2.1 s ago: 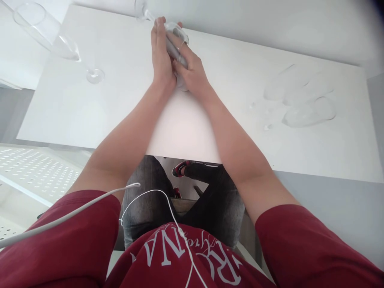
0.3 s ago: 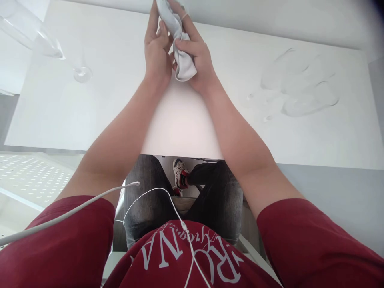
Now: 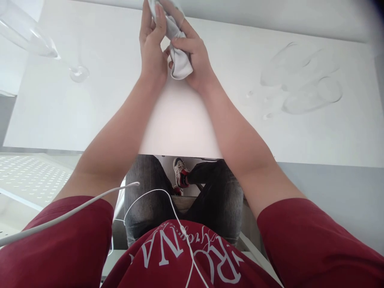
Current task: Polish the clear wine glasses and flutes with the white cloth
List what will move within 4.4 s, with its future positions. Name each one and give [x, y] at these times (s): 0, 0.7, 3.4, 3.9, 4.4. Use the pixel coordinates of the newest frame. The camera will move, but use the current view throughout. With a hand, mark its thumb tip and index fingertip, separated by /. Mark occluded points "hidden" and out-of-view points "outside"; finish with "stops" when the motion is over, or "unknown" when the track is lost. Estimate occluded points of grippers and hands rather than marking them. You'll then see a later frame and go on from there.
white cloth: [176, 44] hidden [185, 20] [191, 26] [183, 25]
clear wine glass: [167, 18] [164, 18] [181, 29] [177, 23] hidden
left hand: [159, 2]/outside outside [176, 14]/[179, 37] [172, 11]/[186, 16] unknown

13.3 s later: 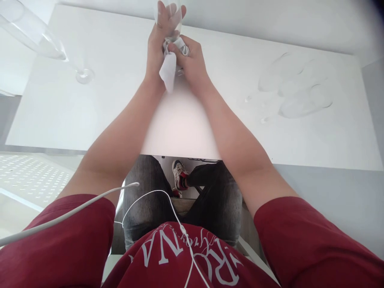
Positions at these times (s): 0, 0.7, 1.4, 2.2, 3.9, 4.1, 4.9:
white cloth: [172, 61] [181, 45] [191, 30] [190, 36] [187, 41] [178, 50] [179, 82]
clear wine glass: [170, 24] [163, 19] [169, 18] [159, 27] [157, 23] [150, 24] [183, 38]
left hand: [158, 4]/[177, 1] [136, 9]/outside [157, 19]/outside [165, 32]/[167, 9] [162, 18]/[171, 8] [147, 3]/[158, 10] [192, 40]/[192, 23]
right hand: [166, 42]/[173, 52] [185, 33]/[186, 34] [196, 25]/[192, 41] [193, 24]/[193, 39] [190, 32]/[181, 58] [185, 48]/[181, 45] [179, 85]/[179, 77]

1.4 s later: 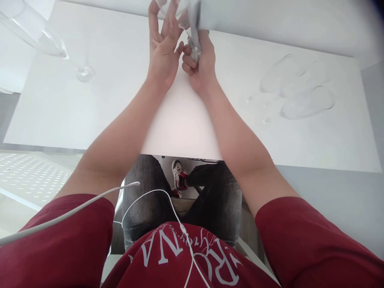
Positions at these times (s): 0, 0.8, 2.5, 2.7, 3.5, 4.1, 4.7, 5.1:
white cloth: [194, 29] [193, 35] [190, 40] [180, 50] [180, 82] [221, 122] [231, 124] [230, 125]
clear wine glass: [173, 16] [162, 25] [160, 21] [153, 22] [186, 37] [248, 95] [272, 99] [272, 99]
left hand: [161, 17]/outside [168, 30]/[171, 7] [165, 16]/[174, 7] [151, 1]/[161, 9] [196, 39]/[196, 22] [198, 51]/[201, 68] [206, 81]/[205, 85] [196, 100]/[195, 96]
right hand: [199, 24]/[195, 40] [197, 23]/[196, 39] [193, 31]/[183, 58] [188, 47]/[183, 44] [181, 84]/[180, 76] [225, 128]/[221, 115] [230, 127]/[238, 118] [230, 126]/[240, 118]

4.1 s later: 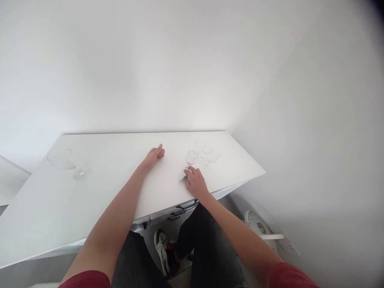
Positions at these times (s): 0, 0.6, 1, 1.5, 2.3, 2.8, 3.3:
white cloth: [186, 175] [192, 175] [192, 175] [189, 177] [188, 179] [185, 180] [158, 149]
clear wine glass: [191, 160] [201, 159] stops
clear wine glass: [66, 162] [66, 162] [66, 162] [66, 162] [66, 162] [78, 155] [145, 144]
left hand: [163, 147]/[166, 152] [170, 157]/[170, 158] [167, 167]/[166, 165] [125, 180]/[125, 178] [69, 184]/[78, 178] [71, 157]/[86, 151] [139, 137]/[141, 136]
right hand: [189, 178]/[185, 171] [192, 177]/[194, 170] [192, 176]/[195, 170] [192, 178]/[194, 177] [194, 181]/[193, 178] [190, 180]/[188, 177] [162, 147]/[160, 146]

